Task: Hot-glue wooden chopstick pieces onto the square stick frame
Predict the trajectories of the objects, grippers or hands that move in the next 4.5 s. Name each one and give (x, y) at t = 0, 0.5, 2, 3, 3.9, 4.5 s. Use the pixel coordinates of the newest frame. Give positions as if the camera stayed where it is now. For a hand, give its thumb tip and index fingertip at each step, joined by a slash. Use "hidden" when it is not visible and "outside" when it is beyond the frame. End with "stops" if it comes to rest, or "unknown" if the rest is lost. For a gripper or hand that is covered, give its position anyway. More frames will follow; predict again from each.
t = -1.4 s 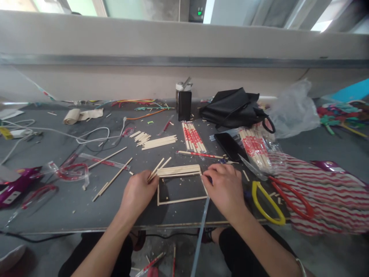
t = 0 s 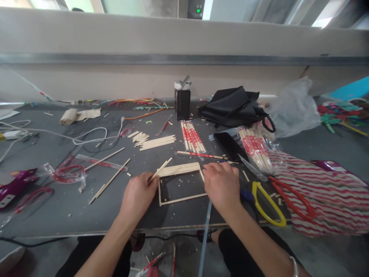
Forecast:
pair of wooden chopstick pieces: (160, 169) (159, 169) (158, 168) (172, 187) (156, 166) (154, 164)
blue hot glue gun: (244, 194) (244, 194) (244, 194) (244, 194) (260, 173) (226, 187)
left hand: (156, 177)/(151, 189) (157, 178)/(151, 192) (155, 176)/(150, 188) (169, 194)/(164, 206) (154, 175)/(152, 183) (152, 172)/(152, 181)
right hand: (206, 170)/(204, 171) (203, 170)/(201, 173) (201, 170)/(201, 176) (221, 183)/(216, 182) (255, 178)/(252, 161) (215, 187)/(211, 193)

